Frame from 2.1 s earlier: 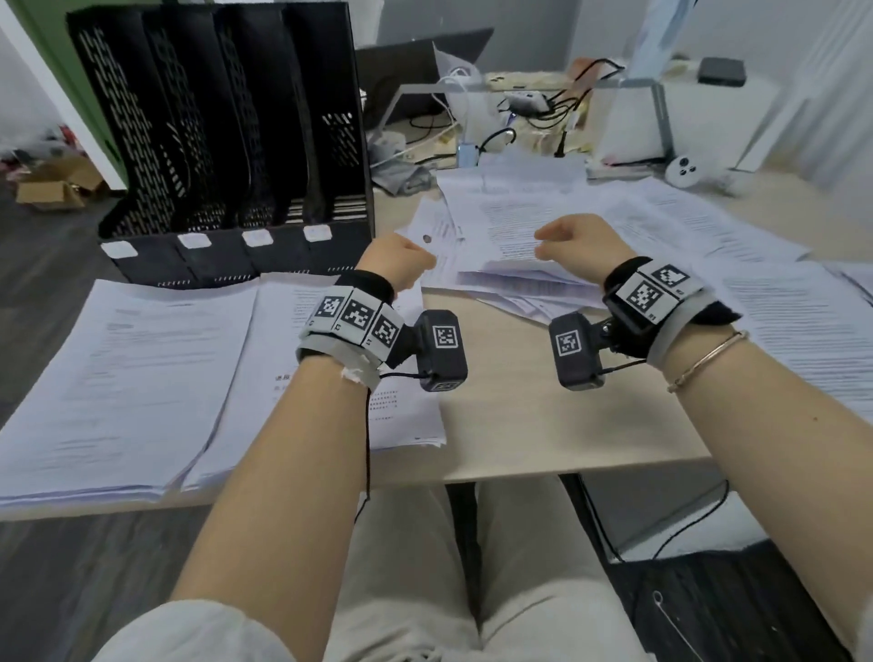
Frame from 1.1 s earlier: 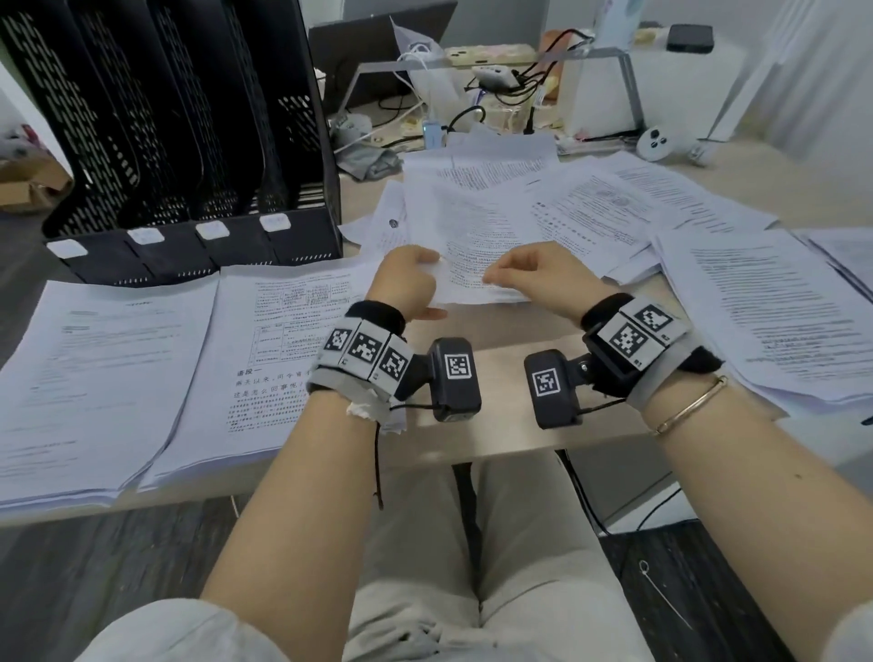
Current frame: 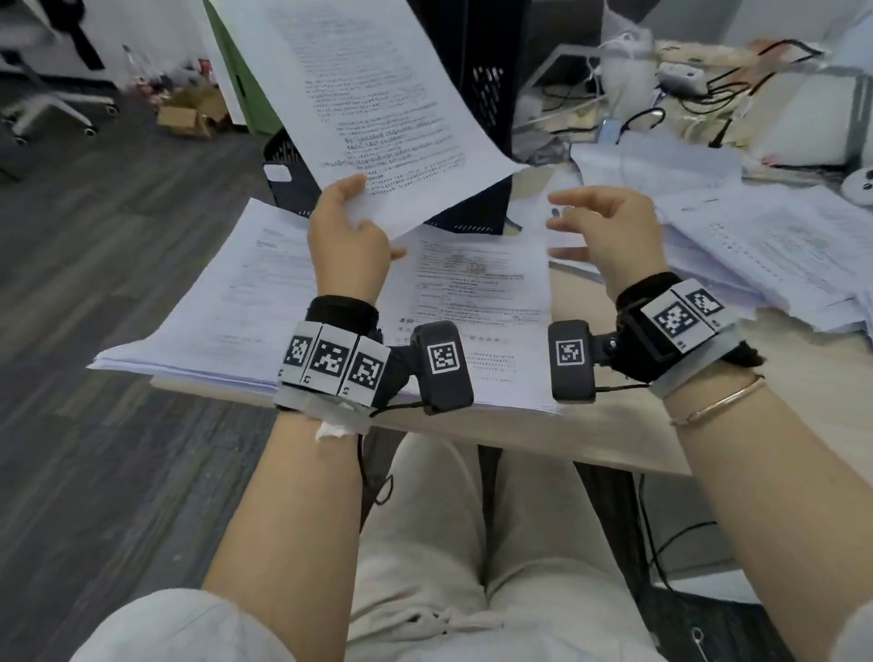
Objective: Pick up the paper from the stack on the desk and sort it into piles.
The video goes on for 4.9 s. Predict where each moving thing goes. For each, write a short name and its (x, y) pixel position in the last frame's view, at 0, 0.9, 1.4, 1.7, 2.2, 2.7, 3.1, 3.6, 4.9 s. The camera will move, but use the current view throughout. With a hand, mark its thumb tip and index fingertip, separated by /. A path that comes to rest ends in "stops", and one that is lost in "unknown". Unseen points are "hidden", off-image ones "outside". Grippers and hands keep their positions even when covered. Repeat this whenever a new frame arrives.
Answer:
densely printed paper sheet: (371, 102) (437, 124) (690, 149) (804, 188) outside outside outside outside outside
printed sheet with table and large headings: (757, 246) (757, 246) (757, 246) (757, 246) (757, 246) (757, 246) (757, 246) (757, 246) (787, 236)
left hand: (362, 234)/(360, 177) (419, 240)/(407, 166) (586, 263)/(624, 204) (694, 276)/(710, 242) outside outside outside outside (722, 247)/(670, 229)
right hand: (569, 216)/(548, 204) (603, 237)/(583, 214) (721, 273)/(705, 259) (861, 304)/(845, 282) outside outside outside outside (816, 291)/(804, 270)

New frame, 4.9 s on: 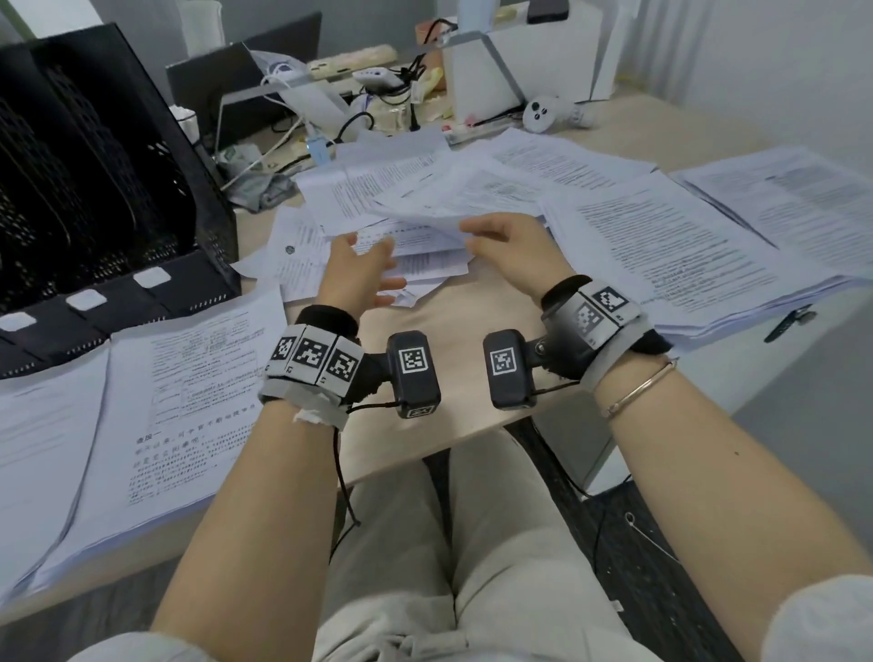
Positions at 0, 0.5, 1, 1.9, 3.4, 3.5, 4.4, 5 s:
printed sheet with table and large headings: (457, 195) (448, 238) (424, 132) (372, 140) (83, 238) (94, 252) (237, 357) (193, 399)
left hand: (386, 236)/(355, 233) (355, 288)/(377, 256) (353, 245)/(360, 197) (315, 271)/(320, 232) outside outside (87, 380)/(88, 353) (299, 277)/(301, 267)
right hand: (466, 241)/(459, 225) (521, 226)/(519, 262) (526, 216)/(516, 202) (504, 231)/(466, 213) (205, 321)/(174, 289) (199, 312)/(178, 274) (269, 371)/(268, 341) (427, 270)/(430, 264)

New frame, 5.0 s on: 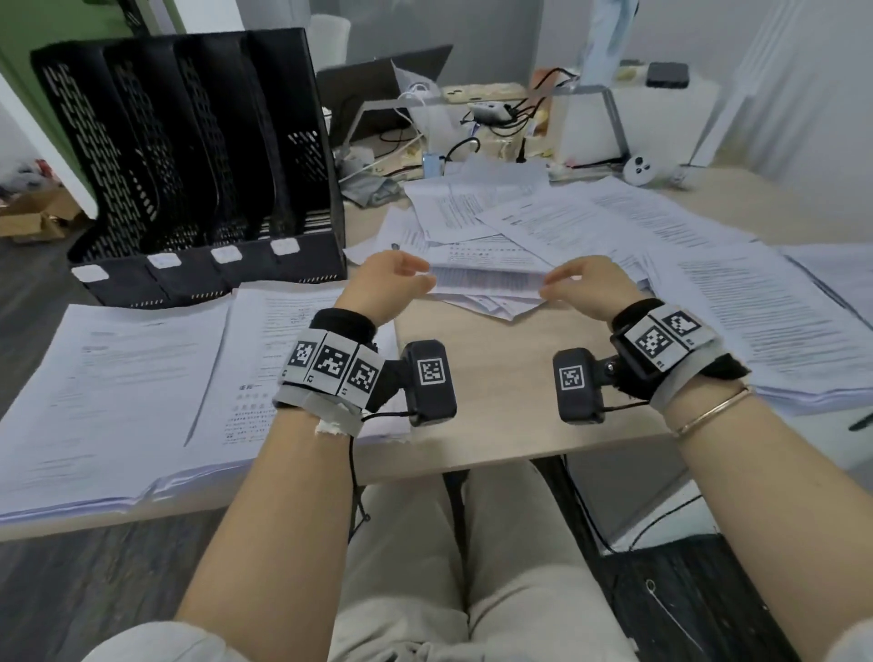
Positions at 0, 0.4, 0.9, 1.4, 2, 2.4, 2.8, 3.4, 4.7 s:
lightly printed worksheet: (566, 229) (566, 229) (546, 250) (544, 255) (533, 187) (574, 191) (582, 203) (443, 223) (236, 270)
left hand: (436, 272)/(433, 264) (497, 267)/(496, 261) (529, 256)/(522, 262) (511, 298)/(505, 266) (513, 267)/(505, 215) (523, 275)/(534, 223) (511, 283)/(533, 238) (373, 295)/(375, 243) (127, 386)/(165, 340)
right hand: (542, 290)/(542, 286) (574, 303)/(594, 302) (541, 305)/(543, 297) (658, 327)/(658, 308) (663, 358)/(679, 333) (690, 295)/(706, 271) (647, 303)/(668, 264) (535, 282)/(505, 246) (343, 295)/(296, 272)

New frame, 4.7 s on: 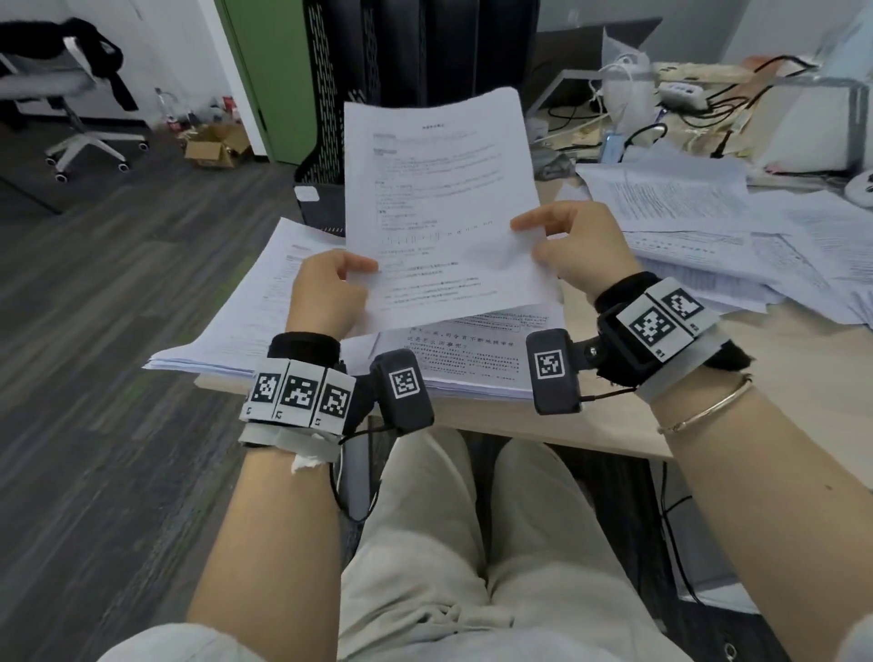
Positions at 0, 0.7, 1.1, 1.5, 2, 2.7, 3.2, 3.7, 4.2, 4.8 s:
lightly printed worksheet: (443, 212) (290, 227) (290, 287) (324, 299) stops
printed text sheet: (662, 198) (662, 198) (662, 198) (662, 198) (662, 198) (662, 198) (662, 198) (701, 207) (681, 223) (656, 214)
left hand: (342, 294)/(374, 262) (153, 291)/(192, 252) (160, 320)/(196, 291) (266, 251)/(272, 241) (510, 193)/(512, 183) (615, 281)/(597, 222) (604, 310)/(597, 247) (613, 305)/(589, 247) (619, 229)/(622, 226) (683, 267)/(662, 215)
right hand: (544, 254)/(507, 223) (356, 267)/(354, 235) (349, 319)/(357, 295) (398, 286)/(403, 282) (604, 244)/(603, 237) (626, 259)/(635, 268) (592, 244)/(599, 235) (662, 244)/(677, 250) (750, 257)/(743, 270) (773, 279)/(793, 287)

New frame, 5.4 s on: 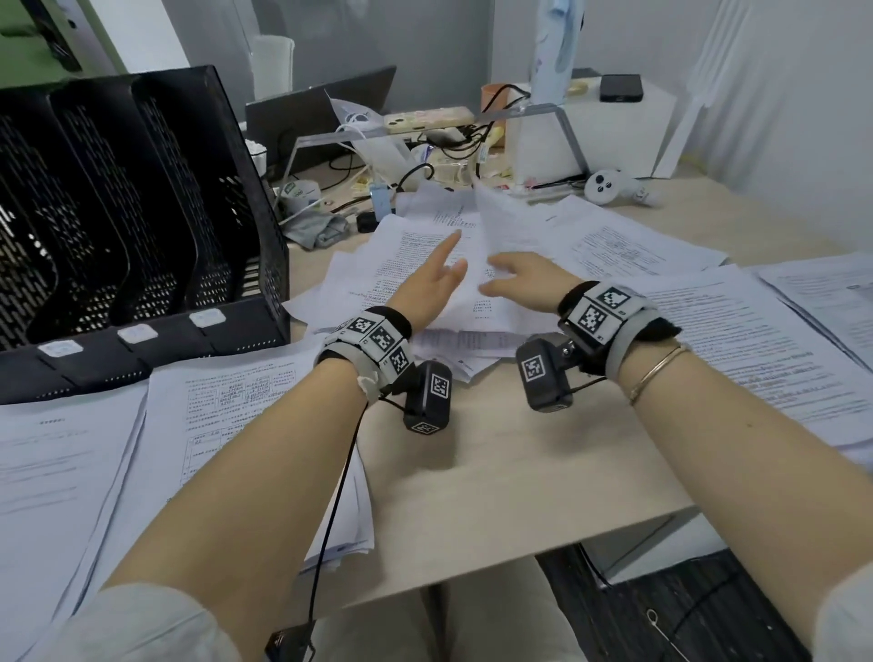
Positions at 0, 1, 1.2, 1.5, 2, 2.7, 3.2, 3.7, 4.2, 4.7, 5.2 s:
printed text sheet: (402, 266) (422, 285) (422, 285) (416, 284) (395, 237) (360, 231) (364, 284) stops
printed text sheet: (614, 246) (599, 256) (605, 240) (650, 173) (528, 246) (449, 283) (474, 264) (463, 285) stops
lightly printed worksheet: hidden hidden hidden hidden (646, 260) (646, 260) (646, 260) (630, 216) (588, 148) (567, 185) (605, 263)
left hand: (465, 260)/(459, 235) (451, 347)/(434, 314) (453, 368)/(430, 317) (427, 350)/(420, 320) (350, 278)/(349, 278) (365, 285)/(392, 258) (462, 301)/(440, 274) (500, 339)/(465, 289) (505, 326)/(464, 283) (455, 266)/(461, 238) (416, 282)/(419, 280)
right hand: (476, 284)/(485, 256) (590, 315)/(578, 306) (583, 277)/(560, 280) (572, 227)/(564, 228) (580, 191)/(530, 176) (521, 303)/(494, 284) (556, 260)/(554, 254) (548, 281)/(560, 280) (541, 241)/(564, 209) (473, 239)/(477, 182) (539, 248)/(562, 184)

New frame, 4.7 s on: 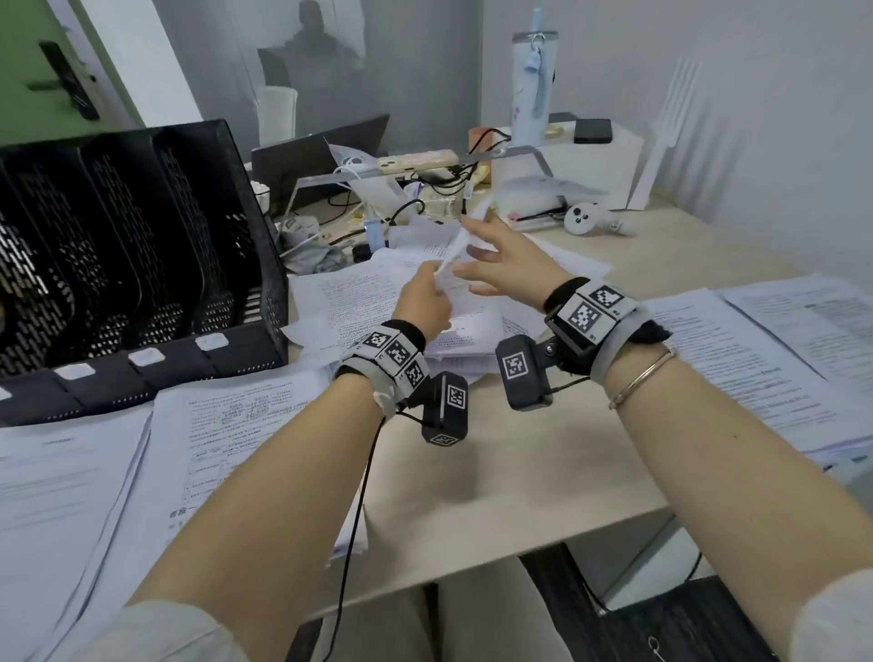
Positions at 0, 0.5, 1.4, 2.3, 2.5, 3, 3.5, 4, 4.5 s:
lightly printed worksheet: (498, 218) (523, 275) (721, 312) (627, 388) (513, 429) (164, 463) (16, 493) (21, 591) outside
left hand: (440, 290)/(446, 265) (404, 305)/(408, 303) (496, 320)/(496, 315) (453, 359)/(452, 325) (414, 379)/(419, 340) (228, 393)/(194, 330) (96, 448)/(112, 378) (57, 517)/(90, 449) (192, 449)/(189, 409)
right hand: (453, 265)/(457, 216) (511, 272)/(530, 217) (613, 353)/(619, 319) (596, 328)/(606, 290) (559, 346)/(540, 315) (429, 355)/(392, 318) (320, 386)/(299, 336) (305, 427)/(308, 383) (334, 470)/(338, 449)

